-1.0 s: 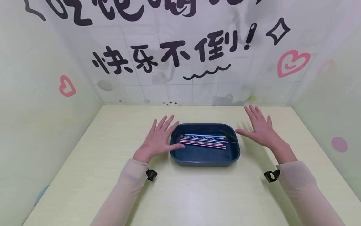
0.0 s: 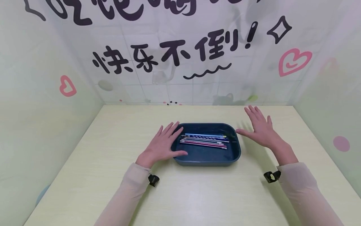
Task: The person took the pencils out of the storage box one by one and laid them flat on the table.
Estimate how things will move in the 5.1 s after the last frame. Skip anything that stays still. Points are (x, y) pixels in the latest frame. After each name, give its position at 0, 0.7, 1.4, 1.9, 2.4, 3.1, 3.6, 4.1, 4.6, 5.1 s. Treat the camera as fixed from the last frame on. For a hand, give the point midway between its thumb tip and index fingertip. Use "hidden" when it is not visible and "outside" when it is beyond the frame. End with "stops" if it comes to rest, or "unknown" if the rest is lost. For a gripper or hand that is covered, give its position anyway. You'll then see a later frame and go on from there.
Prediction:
right hand: (236, 118) (233, 119) (225, 120) (218, 124) (213, 128) (209, 132) (206, 134) (203, 138) (199, 143) (198, 144)

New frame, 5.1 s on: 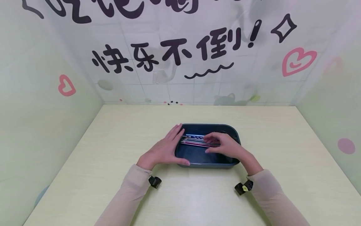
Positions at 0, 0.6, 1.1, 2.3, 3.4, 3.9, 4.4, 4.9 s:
black striped pencil: (204, 146) (204, 146) (204, 147) (204, 150) (223, 141) (249, 150) (254, 150) (252, 149)
right hand: (199, 145) (200, 147) (202, 148) (206, 150) (231, 145) (240, 146) (245, 145) (247, 146)

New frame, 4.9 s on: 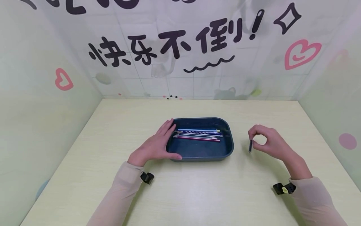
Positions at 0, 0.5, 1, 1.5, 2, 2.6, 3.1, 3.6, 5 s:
black striped pencil: (251, 144) (249, 148) (247, 152) (245, 154) (243, 153) (241, 154) stops
right hand: (246, 141) (245, 145) (244, 148) (243, 148) (243, 149) (241, 150) (240, 148) (241, 147) (230, 139)

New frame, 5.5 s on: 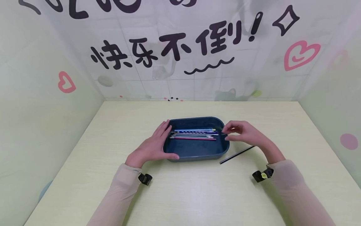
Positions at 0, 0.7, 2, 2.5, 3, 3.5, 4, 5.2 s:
red pencil: (193, 139) (193, 139) (193, 139) (193, 139) (195, 139) (192, 141) (191, 143) (203, 141)
right hand: (219, 136) (203, 133) (192, 136) (191, 139) (192, 139) (191, 141) (190, 143) (208, 141)

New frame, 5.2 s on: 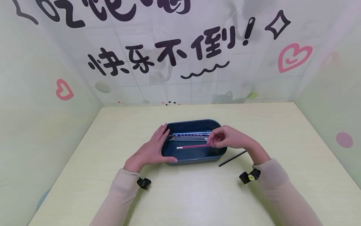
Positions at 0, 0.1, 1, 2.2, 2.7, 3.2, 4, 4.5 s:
red pencil: (200, 146) (203, 146) (235, 154) (254, 158) (255, 156) stops
right hand: (206, 145) (208, 145) (241, 152) (259, 156) (258, 154) (256, 150) (247, 145) (234, 140)

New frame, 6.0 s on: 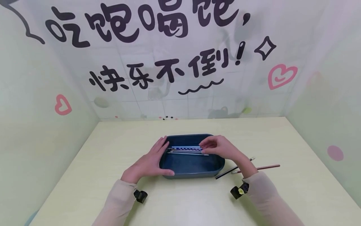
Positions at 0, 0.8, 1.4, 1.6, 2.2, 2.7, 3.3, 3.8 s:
right hand: (196, 149) (187, 153) (188, 154) (188, 155) (185, 156) (184, 158) (188, 161) (192, 158)

